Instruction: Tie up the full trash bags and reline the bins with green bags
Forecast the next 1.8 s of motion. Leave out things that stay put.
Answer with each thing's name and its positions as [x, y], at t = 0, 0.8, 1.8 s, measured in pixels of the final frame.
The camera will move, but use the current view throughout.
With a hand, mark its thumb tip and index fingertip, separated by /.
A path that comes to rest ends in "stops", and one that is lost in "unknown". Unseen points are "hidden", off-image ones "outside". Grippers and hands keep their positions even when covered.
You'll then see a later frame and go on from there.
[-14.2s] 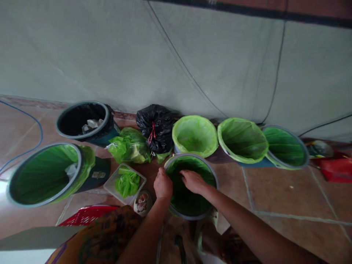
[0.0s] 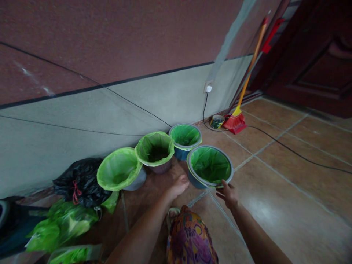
dark blue trash bin: [17, 224] [17, 224] [31, 223]
gray bin rim ring: [3, 214] [3, 214] [16, 222]
left hand: [191, 183]/[188, 176] outside outside
right hand: [220, 180]/[220, 183] [132, 209]/[137, 204] outside/[7, 234]

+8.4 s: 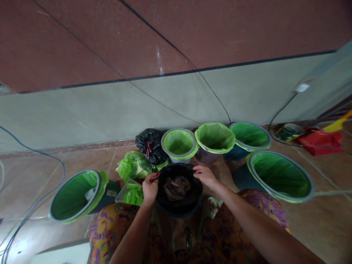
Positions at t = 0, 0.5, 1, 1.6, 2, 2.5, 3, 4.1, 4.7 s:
black trash bag with red drawstring: [179, 188] [178, 188] [176, 181] [175, 181] [175, 182] [175, 181] [175, 182] [178, 186] [176, 184]
left hand: [156, 180]/[156, 175] [164, 174]/[162, 172] [159, 164]/[161, 162] [161, 163]/[161, 165] [158, 163]/[162, 162] [157, 186]/[152, 182] [148, 184]/[149, 188] [175, 173]/[178, 172] [161, 162]/[161, 166]

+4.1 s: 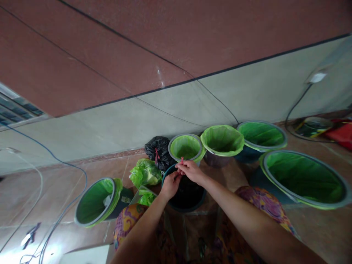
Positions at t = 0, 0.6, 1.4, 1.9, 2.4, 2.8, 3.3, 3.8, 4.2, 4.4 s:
left hand: [181, 177]/[185, 177] [168, 167]/[168, 171] [185, 184]/[188, 187] [182, 175]/[182, 183] [179, 180]/[183, 179] [178, 180]/[184, 175] [180, 177]/[183, 178] [177, 174]/[179, 176] [175, 171]/[177, 174] [175, 171]/[177, 174]
right hand: [177, 166]/[175, 170] [204, 182]/[203, 179] [180, 174]/[182, 180] [182, 176]/[179, 172] [184, 184]/[185, 184] [184, 178]/[178, 180] [182, 180]/[180, 181] [184, 172]/[183, 175] [183, 170]/[184, 173] [180, 172]/[182, 174]

